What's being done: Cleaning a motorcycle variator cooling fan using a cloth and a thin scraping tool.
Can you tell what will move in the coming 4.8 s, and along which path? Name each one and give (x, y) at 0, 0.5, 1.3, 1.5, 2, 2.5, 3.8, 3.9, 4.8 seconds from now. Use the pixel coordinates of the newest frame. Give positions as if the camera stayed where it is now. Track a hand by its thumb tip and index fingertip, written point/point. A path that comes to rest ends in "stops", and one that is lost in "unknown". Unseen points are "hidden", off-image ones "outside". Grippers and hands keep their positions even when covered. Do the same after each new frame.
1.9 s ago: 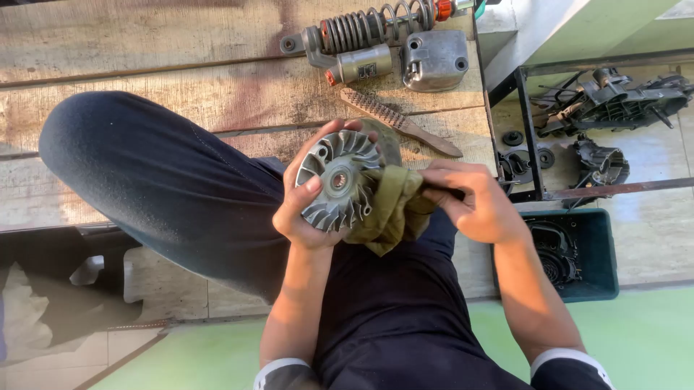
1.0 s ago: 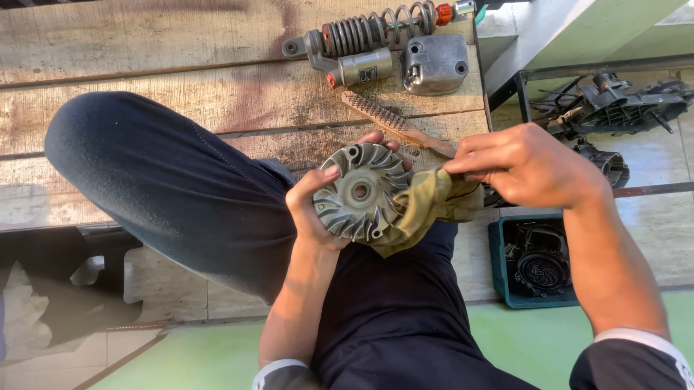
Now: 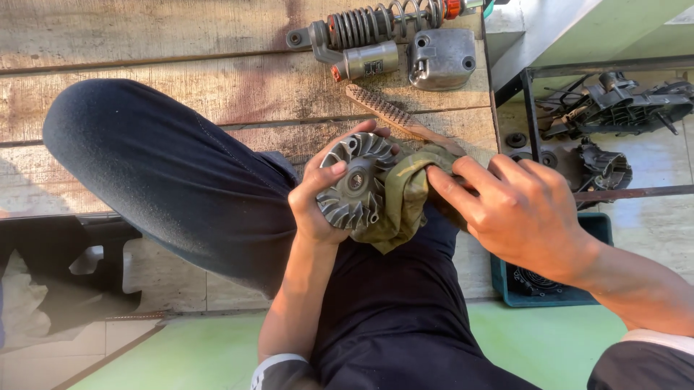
round finned metal variator fan: (356, 181) (357, 179) (347, 179) (354, 181) (337, 177) (338, 169) (350, 174) (352, 175) (330, 173)
olive green cloth: (403, 198) (408, 197) (400, 204) (406, 200) (413, 214) (406, 225) (412, 212) (418, 211) (391, 212)
left hand: (337, 171)/(370, 123) (340, 175)/(369, 122) (314, 173)/(348, 118) (328, 184)/(350, 120) (288, 176)/(309, 114) (300, 171)/(313, 126) (311, 161)/(334, 118) (315, 162)/(342, 119) (292, 181)/(302, 126)
right hand: (471, 183)/(436, 166) (472, 192)/(435, 166) (424, 210)/(415, 184) (401, 244)/(406, 191) (442, 229)/(447, 183) (438, 232)/(423, 195) (450, 193)/(413, 184) (461, 196)/(421, 186) (418, 208)/(398, 191)

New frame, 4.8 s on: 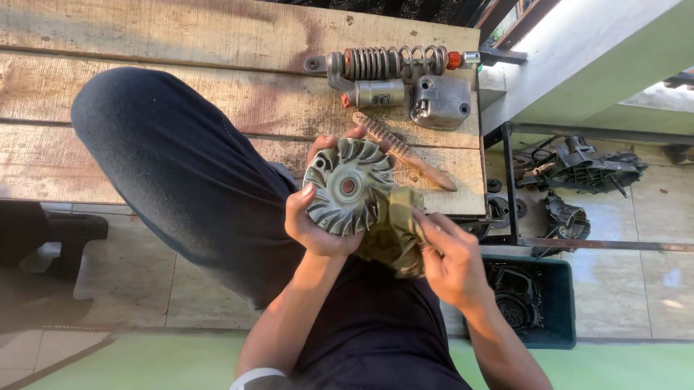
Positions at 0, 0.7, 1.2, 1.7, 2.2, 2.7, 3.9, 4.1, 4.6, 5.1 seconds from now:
round finned metal variator fan: (348, 186) (344, 180) (310, 166) (338, 173) (345, 168) (337, 197) (362, 207) (348, 199) (363, 206) (358, 195)
olive green cloth: (395, 232) (389, 236) (384, 257) (380, 227) (386, 224) (375, 252) (395, 250) (392, 253) (394, 249) (390, 242)
left hand: (310, 189)/(328, 138) (320, 192)/(326, 138) (276, 176)/(283, 119) (313, 181)/(314, 116) (316, 176)/(326, 121) (309, 196)/(331, 157) (335, 210)/(352, 161) (319, 204)/(329, 157) (336, 211)/(347, 163) (325, 206)/(338, 153)
right hand: (421, 231)/(404, 213) (395, 258)/(393, 221) (421, 274)/(398, 241) (400, 232)/(386, 202) (397, 247)/(388, 209) (384, 267)/(382, 235) (404, 270)/(393, 233) (399, 276)/(389, 240) (405, 265)/(392, 227) (400, 266)/(387, 227)

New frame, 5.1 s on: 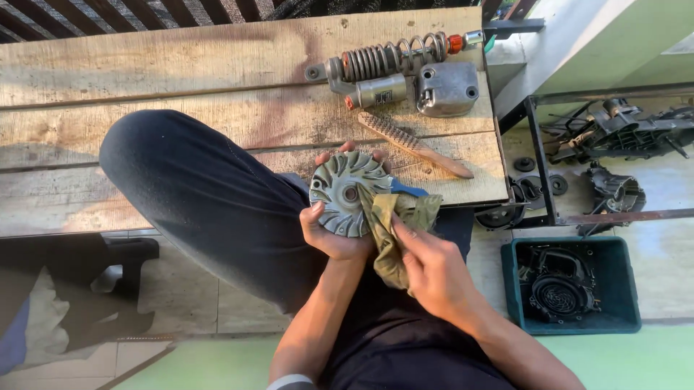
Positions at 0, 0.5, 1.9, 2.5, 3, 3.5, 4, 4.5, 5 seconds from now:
round finned metal variator fan: (351, 194) (364, 196) (346, 190) (337, 186) (346, 185) (341, 188) (344, 188) (355, 188) (367, 200)
olive green cloth: (396, 235) (401, 238) (404, 243) (392, 258) (396, 271) (396, 266) (391, 260) (393, 255) (396, 256)
left hand: (321, 208)/(326, 155) (325, 198)/(345, 150) (335, 195)/(332, 158) (303, 193)/(301, 154) (320, 187)/(332, 145) (310, 195)/(308, 157) (319, 197)/(313, 159) (331, 199)/(332, 154) (344, 210)/(353, 164)
right hand: (409, 257)/(391, 221) (424, 240)/(401, 226) (424, 266)/(406, 228) (433, 258)/(415, 222) (429, 271)/(402, 245) (439, 264)/(414, 229) (431, 261)/(410, 227) (430, 253)/(409, 215) (433, 257)/(413, 219)

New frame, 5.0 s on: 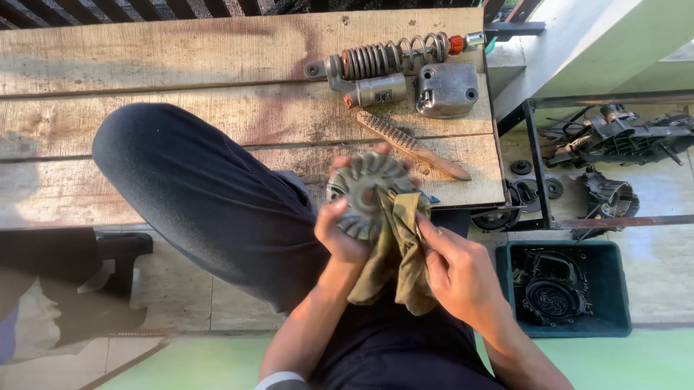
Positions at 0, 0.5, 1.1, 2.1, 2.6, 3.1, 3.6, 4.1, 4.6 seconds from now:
round finned metal variator fan: (369, 196) (366, 195) (337, 188) (345, 186) (348, 184) (333, 183) (358, 187) (354, 189) (340, 186)
olive green cloth: (397, 253) (399, 258) (407, 268) (415, 269) (398, 261) (416, 265) (388, 246) (388, 245) (395, 270)
left hand: (345, 206)/(355, 159) (342, 204)/(343, 155) (303, 201)/(299, 153) (320, 201)/(310, 150) (323, 196)/(316, 147) (301, 194)/(295, 145) (333, 196)/(329, 149) (338, 206)/(326, 158) (303, 191)/(300, 144)
right hand: (434, 255)/(415, 217) (433, 260)/(416, 220) (445, 267)/(424, 226) (449, 254)/(429, 231) (433, 250)/(411, 225) (453, 253)/(432, 225) (417, 242)/(401, 216) (411, 234)/(398, 210) (437, 273)/(418, 236)

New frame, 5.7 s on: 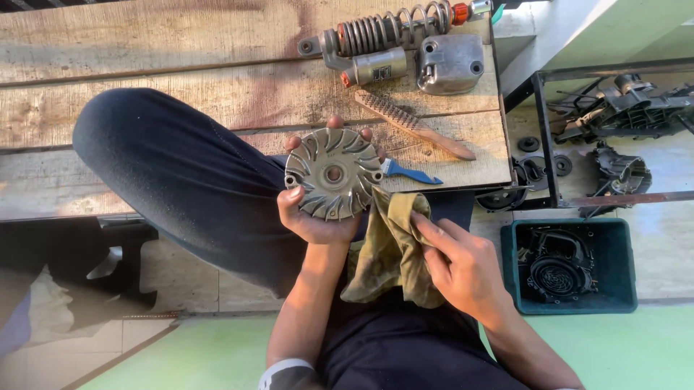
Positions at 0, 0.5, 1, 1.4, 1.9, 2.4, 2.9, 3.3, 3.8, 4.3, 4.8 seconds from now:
olive green cloth: (390, 249) (385, 244) (403, 259) (385, 246) (404, 279) (386, 247) (388, 263) (383, 254) (391, 260) (378, 258) (378, 251)
left hand: (299, 189)/(293, 142) (309, 183)/(301, 124) (298, 186)/(293, 135) (312, 185)/(305, 122) (296, 185)/(289, 124) (308, 195)/(301, 146) (296, 183)/(294, 126) (310, 186)/(310, 125) (298, 190)/(295, 145) (304, 190)/(303, 141) (302, 189)/(298, 140)
right hand: (431, 246)/(412, 215) (411, 230)/(396, 216) (430, 237)/(409, 225) (419, 229)/(400, 216) (422, 278)/(397, 264) (426, 245)/(410, 209) (419, 249)/(393, 229) (422, 237)/(401, 214) (426, 254)/(413, 224) (412, 258)/(398, 216) (411, 257)/(396, 216)

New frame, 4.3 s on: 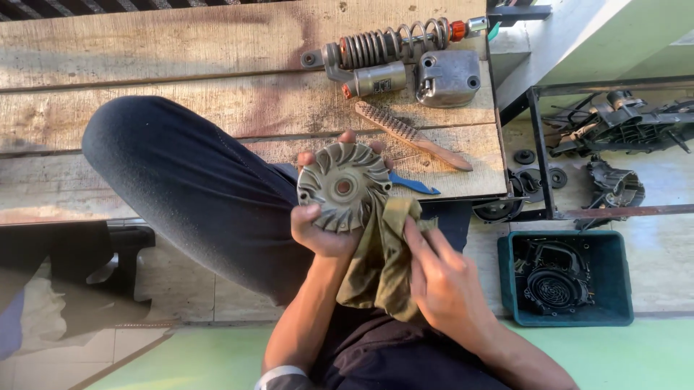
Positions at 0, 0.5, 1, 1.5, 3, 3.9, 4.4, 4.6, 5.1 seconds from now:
round finned metal variator fan: (344, 187) (336, 176) (344, 173) (344, 174) (345, 172) (334, 176) (337, 172) (342, 171) (346, 180)
olive green cloth: (382, 260) (382, 253) (380, 245) (389, 255) (390, 228) (420, 190) (392, 221) (394, 213) (410, 242)
left hand: (310, 191)/(310, 143) (308, 191)/(305, 142) (314, 184)/(315, 135) (299, 169)/(315, 139) (300, 171)/(315, 137) (295, 173)/(304, 137) (292, 169)/(307, 133) (295, 169)/(310, 133) (287, 171)/(306, 138)
right hand: (415, 261)/(402, 219) (414, 261)/(400, 219) (411, 245)/(397, 207) (425, 248)/(410, 212) (419, 209)/(397, 197) (455, 186)/(446, 162) (405, 207)/(392, 193) (413, 205)/(399, 192) (430, 237)/(415, 227)

